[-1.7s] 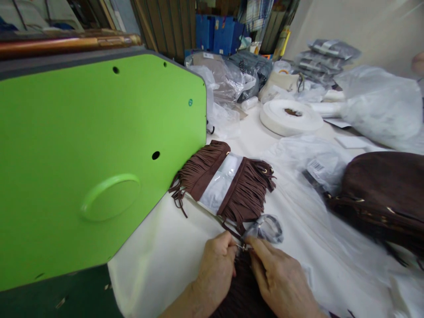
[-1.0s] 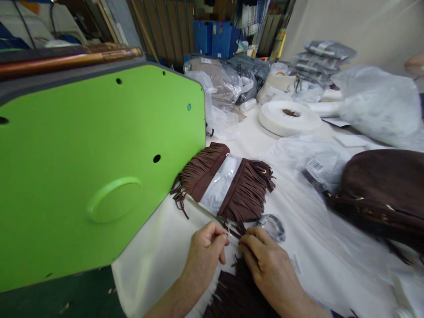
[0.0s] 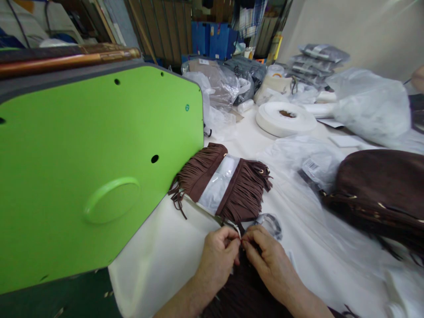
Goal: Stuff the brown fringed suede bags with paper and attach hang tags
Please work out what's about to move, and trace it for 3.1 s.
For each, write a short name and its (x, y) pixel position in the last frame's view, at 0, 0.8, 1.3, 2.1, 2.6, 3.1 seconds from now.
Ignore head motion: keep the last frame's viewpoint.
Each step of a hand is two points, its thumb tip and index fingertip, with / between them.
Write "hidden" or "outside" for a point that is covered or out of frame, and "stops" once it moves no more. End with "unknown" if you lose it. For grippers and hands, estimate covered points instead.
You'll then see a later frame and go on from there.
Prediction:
brown fringed suede bag with paper band: (245, 293) (261, 283) (261, 283) (261, 283) (261, 283) (299, 308)
paper hang tag: hidden hidden hidden (243, 280) (232, 262) (204, 238)
white tag string: (237, 231) (236, 252) (236, 257) (232, 256) (242, 265) hidden
left hand: (239, 240)/(241, 243) (237, 264)/(232, 257) (234, 275)/(231, 271) (230, 263)/(227, 274) unknown
right hand: (246, 241)/(243, 249) (277, 255)/(267, 241) (276, 253)/(273, 252) (243, 280)/(240, 279) (243, 269)/(232, 268) (258, 272)/(250, 257)

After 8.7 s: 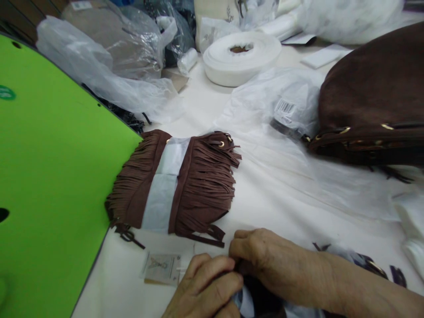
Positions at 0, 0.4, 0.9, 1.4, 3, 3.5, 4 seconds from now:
brown fringed suede bag with paper band: (285, 305) (285, 314) (302, 314) outside outside outside hidden
left hand: (233, 299)/(238, 312) outside (252, 294)/(256, 279) (241, 257)/(247, 258) outside unknown
right hand: (243, 263)/(239, 276) (251, 266)/(236, 273) (276, 254)/(271, 266) (306, 276)/(281, 262) unknown

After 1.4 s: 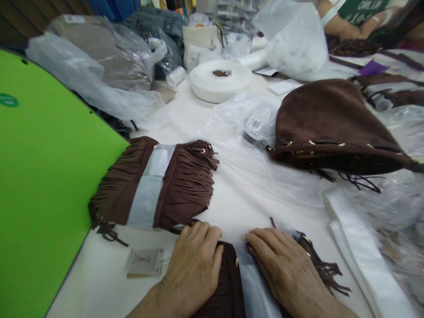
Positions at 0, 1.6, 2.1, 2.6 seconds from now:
brown fringed suede bag with paper band: (255, 284) outside outside (79, 255)
left hand: (216, 242)/(221, 243) outside outside unknown
right hand: (261, 249)/(245, 242) outside unknown

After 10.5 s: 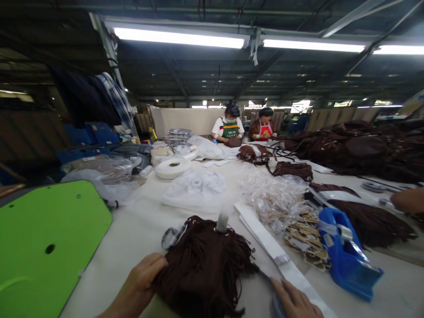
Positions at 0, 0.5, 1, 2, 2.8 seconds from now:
brown fringed suede bucket bag: (204, 265) (180, 278) (185, 285) (187, 290) (187, 296)
left hand: (161, 272)/(166, 274) (125, 303)/(134, 291) outside/(170, 308) (157, 314)/(171, 284) outside

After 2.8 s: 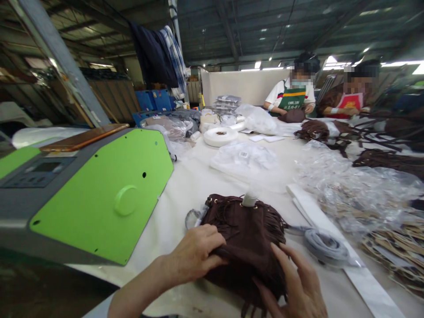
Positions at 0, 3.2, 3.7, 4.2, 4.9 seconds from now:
brown fringed suede bucket bag: (244, 246) (259, 238) (241, 239) (246, 236) (255, 239)
left hand: (225, 260)/(224, 254) (283, 270)/(277, 258) unknown

